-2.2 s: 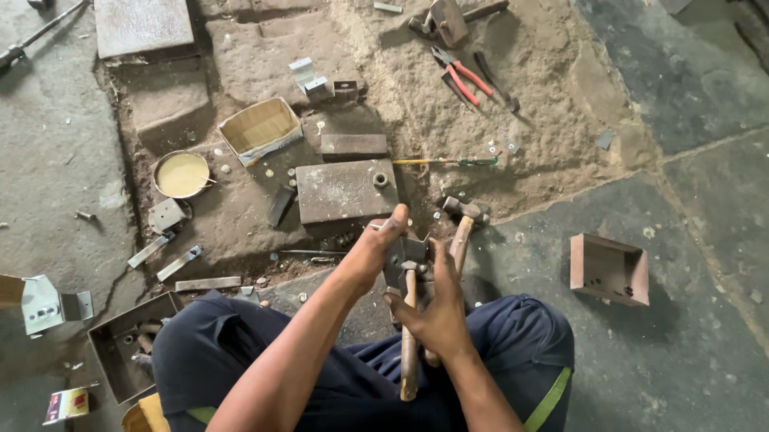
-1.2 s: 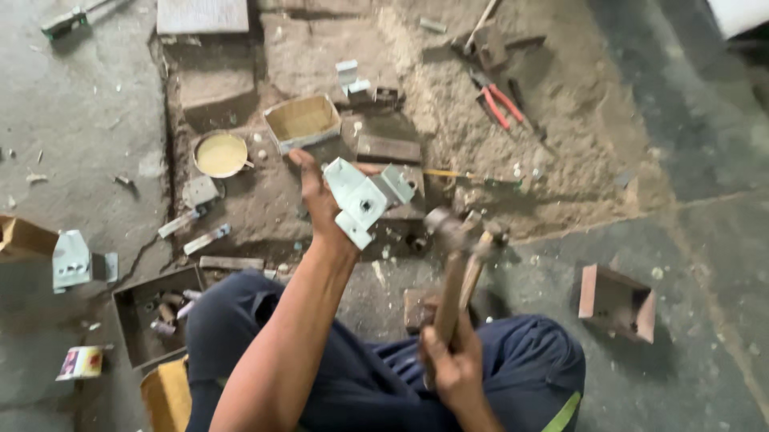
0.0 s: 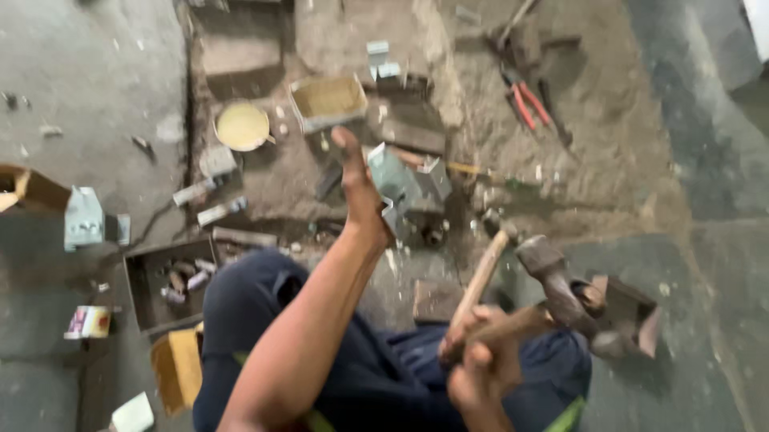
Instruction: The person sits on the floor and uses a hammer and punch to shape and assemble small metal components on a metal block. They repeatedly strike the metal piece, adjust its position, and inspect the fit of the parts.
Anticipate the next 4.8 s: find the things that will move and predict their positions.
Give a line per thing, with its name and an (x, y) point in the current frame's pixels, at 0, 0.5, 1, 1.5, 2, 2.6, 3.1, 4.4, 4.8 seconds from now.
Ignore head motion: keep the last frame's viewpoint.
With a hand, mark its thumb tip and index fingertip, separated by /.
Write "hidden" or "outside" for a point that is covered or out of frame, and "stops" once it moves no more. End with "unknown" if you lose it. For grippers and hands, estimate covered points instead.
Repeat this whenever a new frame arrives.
bent metal bracket assembly with pin: (405, 187) (403, 196) (451, 232) (464, 252) (453, 245) (473, 257) (484, 268) stops
small ball-peen hammer with dark wooden handle: (523, 324) (454, 308) (452, 339) stops
left hand: (334, 142)/(410, 173) (339, 142)/(404, 175) (434, 210)/(452, 224) (460, 229)/(441, 239) (458, 232)/(441, 229) (468, 255)/(458, 259) (477, 276)/(466, 288) (476, 279)/(470, 286) (476, 289)/(460, 291)
right hand: (480, 335)/(479, 310) (456, 323)/(439, 312) (437, 303)/(501, 240) (461, 270)/(481, 249) (447, 266)/(451, 264) (515, 264)/(491, 246) (502, 269)/(501, 249) (495, 275)/(497, 256) (500, 272)/(488, 258)

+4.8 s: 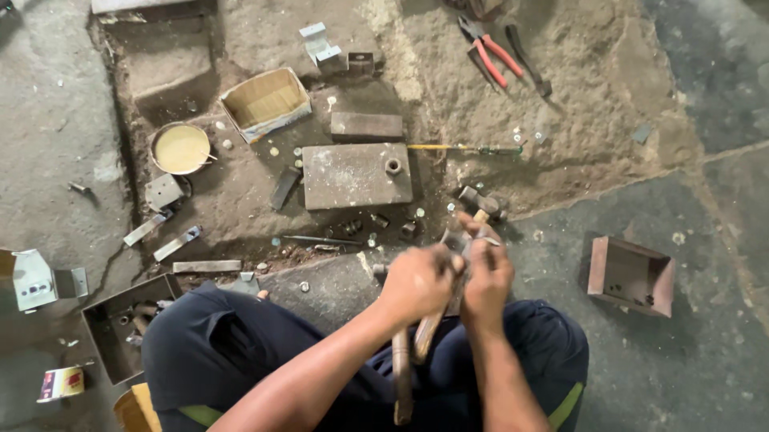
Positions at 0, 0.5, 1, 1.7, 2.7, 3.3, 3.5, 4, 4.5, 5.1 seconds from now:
bent metal bracket assembly with pin: (463, 244) (456, 246) (450, 249) (463, 242) (474, 251) (478, 250) (469, 245) (473, 243) (440, 253) (445, 250)
left hand: (456, 264)/(441, 267) (459, 277)/(445, 275) (455, 274)/(445, 270) (451, 270)/(443, 267) (478, 286)/(457, 249) (479, 281)/(457, 270) (465, 262)/(460, 261) (475, 263)/(467, 260) (442, 242)/(448, 263) (447, 242)/(456, 252)
right hand: (477, 243)/(465, 228) (489, 230)/(467, 225) (483, 230)/(460, 225) (491, 232)/(471, 222) (514, 241)/(485, 223) (517, 242)/(491, 226) (482, 252)/(474, 223) (498, 237)/(483, 224) (445, 257)/(446, 236) (449, 250)/(453, 228)

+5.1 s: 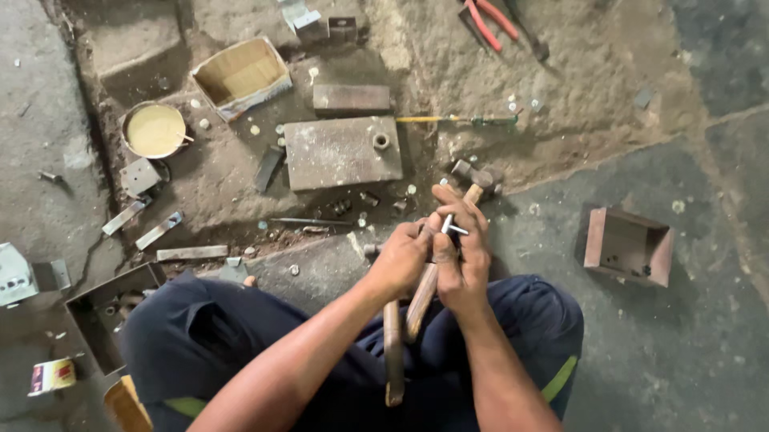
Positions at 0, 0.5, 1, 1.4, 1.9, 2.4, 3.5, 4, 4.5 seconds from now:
bent metal bracket assembly with pin: (441, 232) (461, 222) (454, 242) (440, 228) (436, 234) (435, 230) (437, 213) (459, 217) (479, 229)
left hand: (443, 222)/(453, 232) (455, 219)/(454, 236) (453, 221)/(449, 237) (415, 197)/(458, 215) (418, 205)/(449, 224) (413, 205)/(444, 225) (421, 198)/(440, 211) (453, 236)/(450, 241) (459, 241)/(450, 241)
right hand: (445, 233)/(449, 209) (468, 221)/(464, 204) (480, 199)/(459, 193) (474, 215)/(468, 194) (466, 216)/(452, 208) (464, 213)/(455, 212) (486, 206)/(470, 194) (469, 215)/(465, 195) (504, 209)/(485, 200)

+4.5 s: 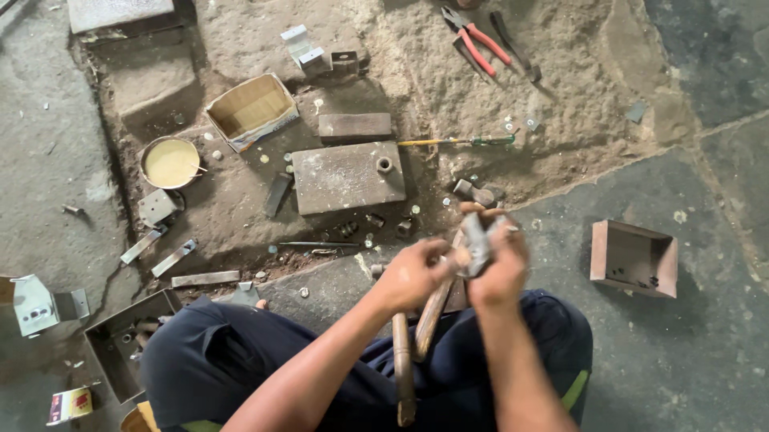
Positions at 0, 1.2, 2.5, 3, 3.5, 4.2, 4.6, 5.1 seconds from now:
bent metal bracket assembly with pin: (477, 244) (483, 244) (481, 246) (458, 259) (451, 255) (456, 241) (438, 245) (468, 249)
left hand: (458, 257)/(451, 256) (480, 268)/(464, 265) (480, 268)/(463, 267) (446, 232)/(461, 245) (431, 228)/(449, 249) (447, 239)/(442, 252) (441, 242)/(443, 239) (470, 265)/(459, 258)
right hand: (500, 223)/(481, 215) (514, 237)/(500, 219) (515, 234)/(499, 222) (484, 228)/(474, 211) (480, 231)/(472, 212) (467, 227)/(460, 211) (442, 239)/(442, 220) (488, 221)/(475, 212)

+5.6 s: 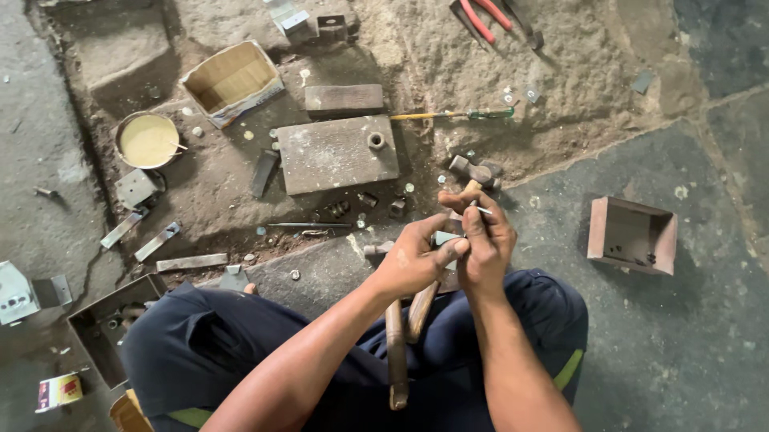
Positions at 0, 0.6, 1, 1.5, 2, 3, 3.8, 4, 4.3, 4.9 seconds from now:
bent metal bracket assembly with pin: (454, 235) (456, 244) (456, 240) (451, 241) (410, 215) (278, 169) (286, 169) (284, 168) (284, 175) (288, 176)
small ball-peen hammer with dark wooden handle: (394, 325) (394, 325) (394, 325) (394, 325) (394, 325) (409, 311) (358, 207) (324, 194) (311, 184) (332, 208)
left hand: (468, 243)/(463, 238) (454, 238)/(454, 245) (453, 239)/(445, 247) (454, 239)/(449, 246) (421, 253)/(418, 235) (278, 198)/(261, 142) (278, 201)/(281, 126) (276, 203)/(284, 135) (270, 205)/(291, 138) (283, 196)/(263, 134)
right hand: (473, 209)/(463, 195) (490, 208)/(475, 202) (495, 210)/(497, 203) (490, 211)/(490, 208) (441, 218)/(437, 207) (393, 269)/(414, 226) (365, 215)/(367, 191) (336, 201)/(338, 176) (332, 206)/(331, 172) (340, 220)/(339, 193)

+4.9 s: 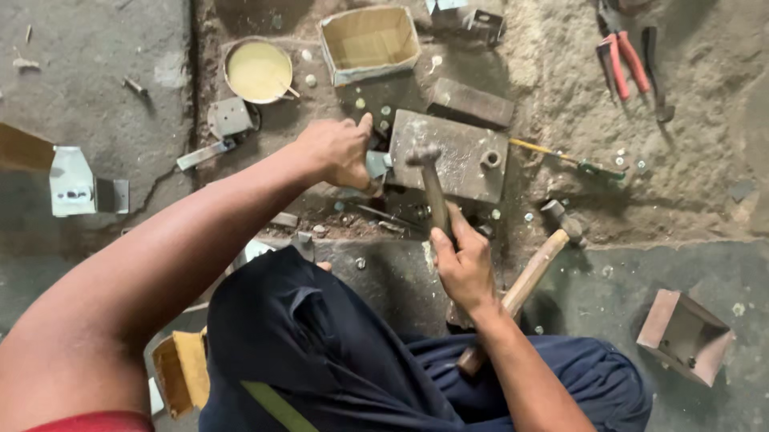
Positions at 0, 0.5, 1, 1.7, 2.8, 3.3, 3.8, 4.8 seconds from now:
bent metal bracket assembly with pin: (376, 162) (380, 162) (378, 152) (483, 247) (476, 253) (483, 255) (479, 250) (482, 233)
small ball-peen hammer with dark wooden handle: (440, 218) (466, 223) (448, 227) (469, 285) stops
left hand: (369, 183)/(362, 109) (382, 189)/(357, 109) (384, 184)/(349, 107) (500, 259)/(482, 205) (465, 223)/(491, 232) (489, 251)/(486, 241) (481, 250)/(477, 233) (457, 215)/(475, 236)
right hand: (435, 230)/(438, 200) (456, 226)/(460, 200) (442, 231)/(445, 216) (525, 234)/(516, 226) (524, 238)/(534, 227) (514, 235)/(540, 206) (533, 235)/(525, 212) (530, 225)/(529, 203)

